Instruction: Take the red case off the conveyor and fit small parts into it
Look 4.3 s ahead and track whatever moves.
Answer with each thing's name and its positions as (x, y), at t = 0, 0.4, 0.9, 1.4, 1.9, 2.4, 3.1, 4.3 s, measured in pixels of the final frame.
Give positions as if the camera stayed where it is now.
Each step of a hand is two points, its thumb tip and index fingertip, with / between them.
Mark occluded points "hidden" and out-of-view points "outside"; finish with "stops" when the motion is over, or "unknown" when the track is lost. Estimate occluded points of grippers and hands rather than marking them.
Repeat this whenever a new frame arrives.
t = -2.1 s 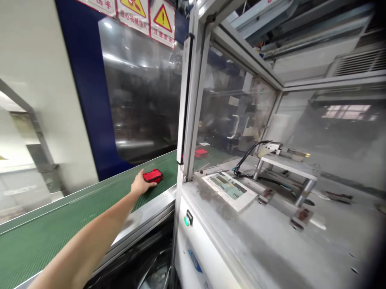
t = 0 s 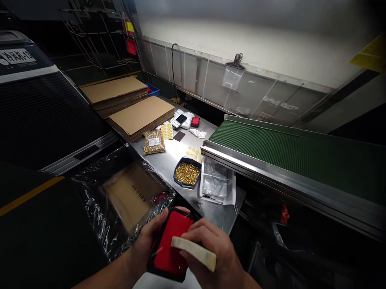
red and black plastic case: (171, 243) (175, 245) (172, 241) (173, 238) (181, 234) (183, 246) (193, 238) (169, 254)
beige half-round pad: (194, 252) (199, 252) (213, 251) (220, 219) (218, 212) stops
left hand: (166, 210)/(184, 210) (170, 212)/(185, 215) (164, 210)/(182, 212) (158, 213)/(174, 204) (180, 259)/(167, 205) (179, 235)/(194, 209) (192, 284)/(200, 206) outside/(174, 226)
right hand: (189, 252)/(186, 242) (191, 250)/(188, 241) (197, 249)/(197, 241) (218, 217)/(222, 219) (219, 212)/(215, 216) (194, 245)/(193, 228) (205, 249)/(206, 221) (204, 210)/(205, 206)

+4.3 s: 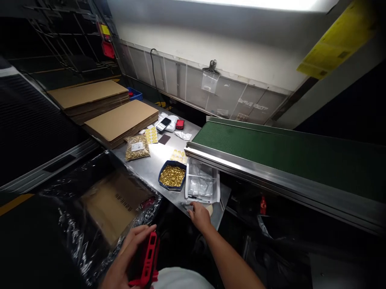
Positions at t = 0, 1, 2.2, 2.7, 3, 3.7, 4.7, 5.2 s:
red and black plastic case: (145, 258) (140, 269) (140, 288) outside outside outside hidden hidden
metal nail clipper: (188, 206) (191, 218) (183, 223) (158, 263) (157, 261) (163, 252) (188, 210) (221, 197)
left hand: outside/(153, 229) outside/(143, 227) outside/(151, 249) outside/(139, 267) outside/(141, 264) outside/(137, 259) unknown
right hand: (191, 211)/(191, 206) (190, 221)/(191, 222) (184, 220)/(183, 219) (168, 272)/(163, 250) (165, 268)/(159, 253) (169, 257)/(168, 240) (188, 212)/(192, 205) (221, 199)/(223, 198)

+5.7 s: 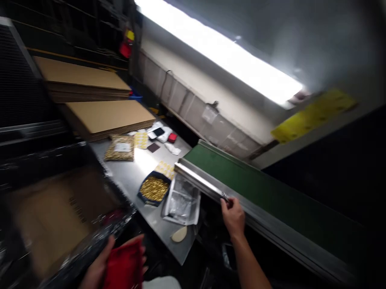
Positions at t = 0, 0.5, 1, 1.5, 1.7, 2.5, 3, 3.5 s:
red and black plastic case: (125, 267) (123, 283) (117, 284) outside outside outside (133, 269) (148, 267)
metal nail clipper: (226, 198) (125, 258) (122, 259) (125, 258) (126, 258) (142, 245) (149, 249) (165, 227)
left hand: (121, 237)/(143, 240) (112, 234)/(139, 230) (107, 235)/(137, 230) (111, 235)/(140, 233) (112, 235)/(141, 236) (116, 236)/(143, 238) (118, 232)/(135, 233) (137, 263)/(144, 239)
right hand: (221, 199)/(225, 201) (127, 270)/(126, 263) (122, 269)/(121, 271) (129, 272)/(127, 261) (131, 270)/(127, 260) (146, 258)/(140, 251) (153, 253)/(146, 253) (173, 225)/(162, 237)

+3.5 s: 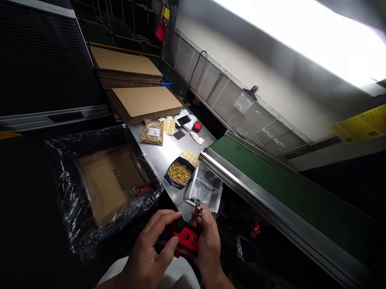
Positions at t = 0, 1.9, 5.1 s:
red and black plastic case: (184, 240) (203, 250) hidden
left hand: (174, 234)/(181, 216) (192, 241)/(188, 244) unknown

